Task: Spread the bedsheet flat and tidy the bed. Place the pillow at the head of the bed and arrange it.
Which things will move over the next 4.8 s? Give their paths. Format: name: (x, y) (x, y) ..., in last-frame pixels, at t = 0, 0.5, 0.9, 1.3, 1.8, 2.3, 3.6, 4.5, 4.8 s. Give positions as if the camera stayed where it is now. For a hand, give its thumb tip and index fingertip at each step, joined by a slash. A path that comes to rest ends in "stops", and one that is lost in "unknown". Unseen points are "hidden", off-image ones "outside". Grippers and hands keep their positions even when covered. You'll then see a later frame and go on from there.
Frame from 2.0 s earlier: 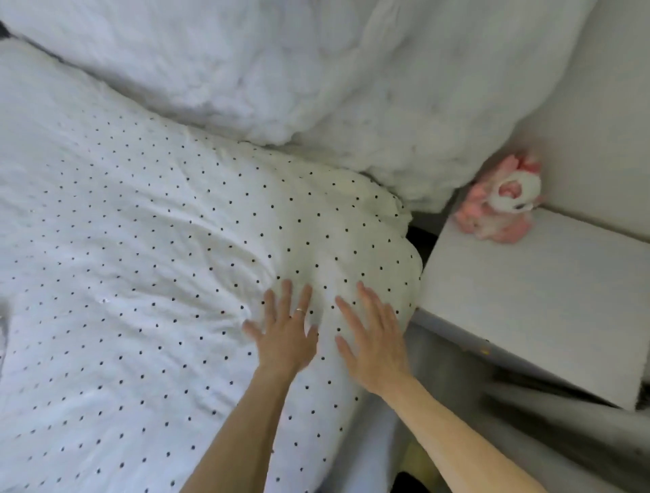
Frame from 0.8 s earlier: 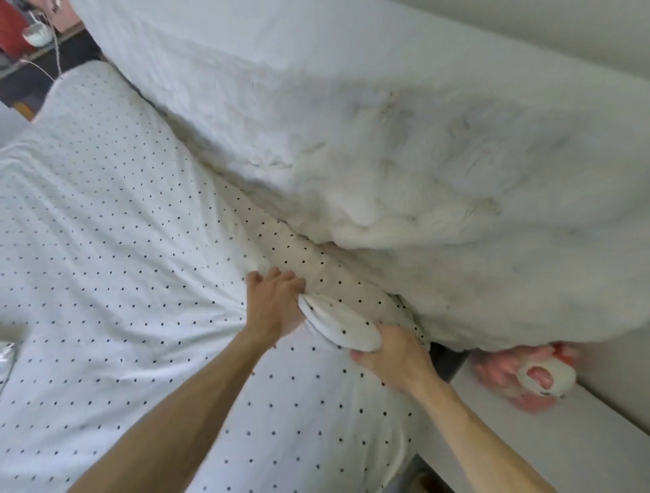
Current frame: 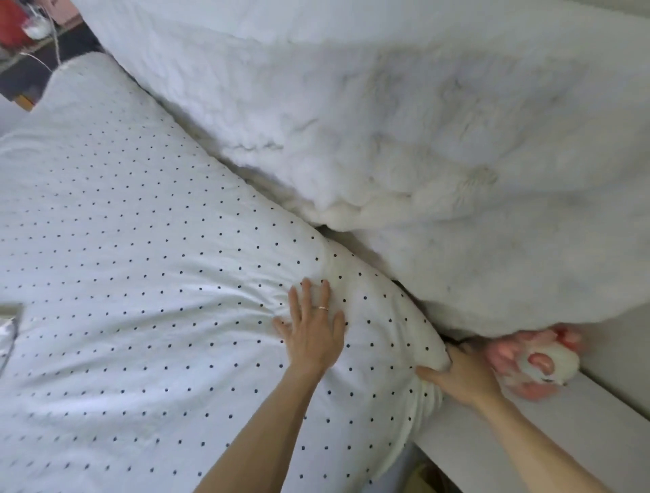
white polka-dot duvet with lilac underside: (162, 305) outside hidden hidden outside outside stops
white polka-dot pillow: (6, 337) (6, 337) (6, 337) (6, 337) (6, 337) (6, 337) outside outside (207, 339)
left hand: (340, 310)/(324, 281) (312, 441)/(314, 453) outside unknown
right hand: (410, 370)/(428, 353) outside unknown

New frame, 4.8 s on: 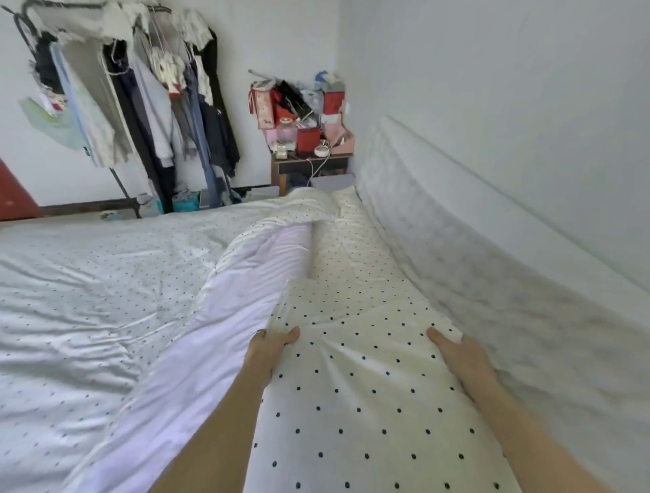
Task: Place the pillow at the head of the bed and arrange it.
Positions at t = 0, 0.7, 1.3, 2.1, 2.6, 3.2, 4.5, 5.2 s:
white polka-dot pillow: (371, 396) (403, 351) (388, 307) (376, 300) (360, 291) (370, 297) (385, 307) (375, 305)
left hand: (302, 326)/(278, 334) (349, 295)/(324, 297) (379, 305)/(358, 298) (370, 275)/(364, 268) (344, 242)/(336, 243) (366, 251)/(356, 245) (399, 358)/(387, 338) (155, 465)/(158, 454)
right hand: (430, 324)/(459, 337) (456, 288)/(468, 303) (418, 292)/(426, 288) (394, 272)/(394, 262) (373, 237)/(374, 235) (372, 237)/(376, 234) (424, 345)/(434, 325) (207, 420)/(215, 398)

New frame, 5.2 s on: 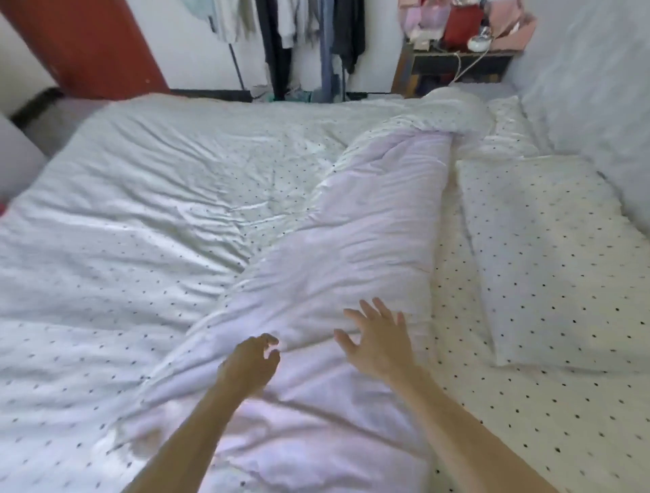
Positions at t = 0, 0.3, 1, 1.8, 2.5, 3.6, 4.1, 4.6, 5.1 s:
white polka-dot duvet with lilac underside: (223, 264) (177, 289) (55, 282) outside (627, 294) (498, 159) (448, 162) (494, 138) (490, 145)
left hand: (276, 352)/(277, 341) (150, 427)/(115, 417) (316, 415)/(316, 435) outside outside (591, 167)/(541, 161) (516, 202)/(525, 200) (610, 137)/(602, 127) (579, 170)/(572, 174)
right hand: (338, 327)/(344, 306) (239, 388)/(255, 355) (357, 442)/(346, 429) outside outside (584, 212)/(578, 199) (557, 137)/(546, 153) (630, 106)/(619, 90) (586, 192)/(587, 185)

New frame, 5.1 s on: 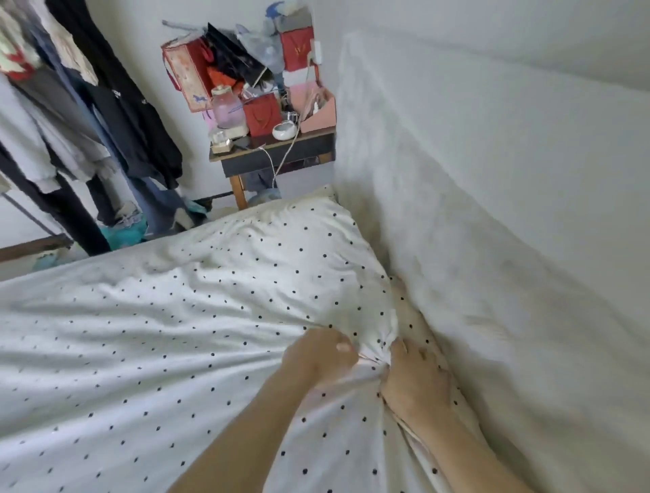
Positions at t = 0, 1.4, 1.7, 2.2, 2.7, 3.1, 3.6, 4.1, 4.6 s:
white polka-dot duvet with lilac underside: (183, 356) (217, 322) (191, 360) outside outside outside outside outside outside
left hand: (352, 350)/(357, 344) (309, 275)/(301, 262) (347, 368)/(330, 330) outside unknown
right hand: (391, 366)/(397, 342) (387, 356)/(392, 348) (382, 347)/(388, 334) outside unknown

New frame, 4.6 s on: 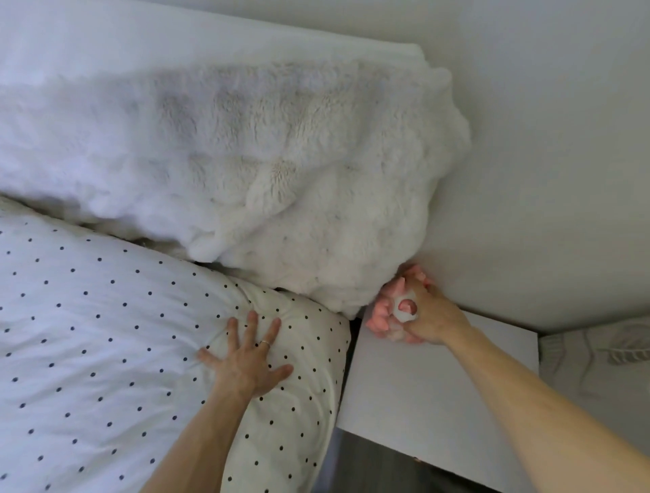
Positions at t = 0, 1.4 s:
pink plush toy: (400, 306) (450, 387)
left hand: (294, 362)/(276, 316) (292, 379)/(271, 339)
right hand: (400, 324)/(406, 276) (448, 389)/(476, 366)

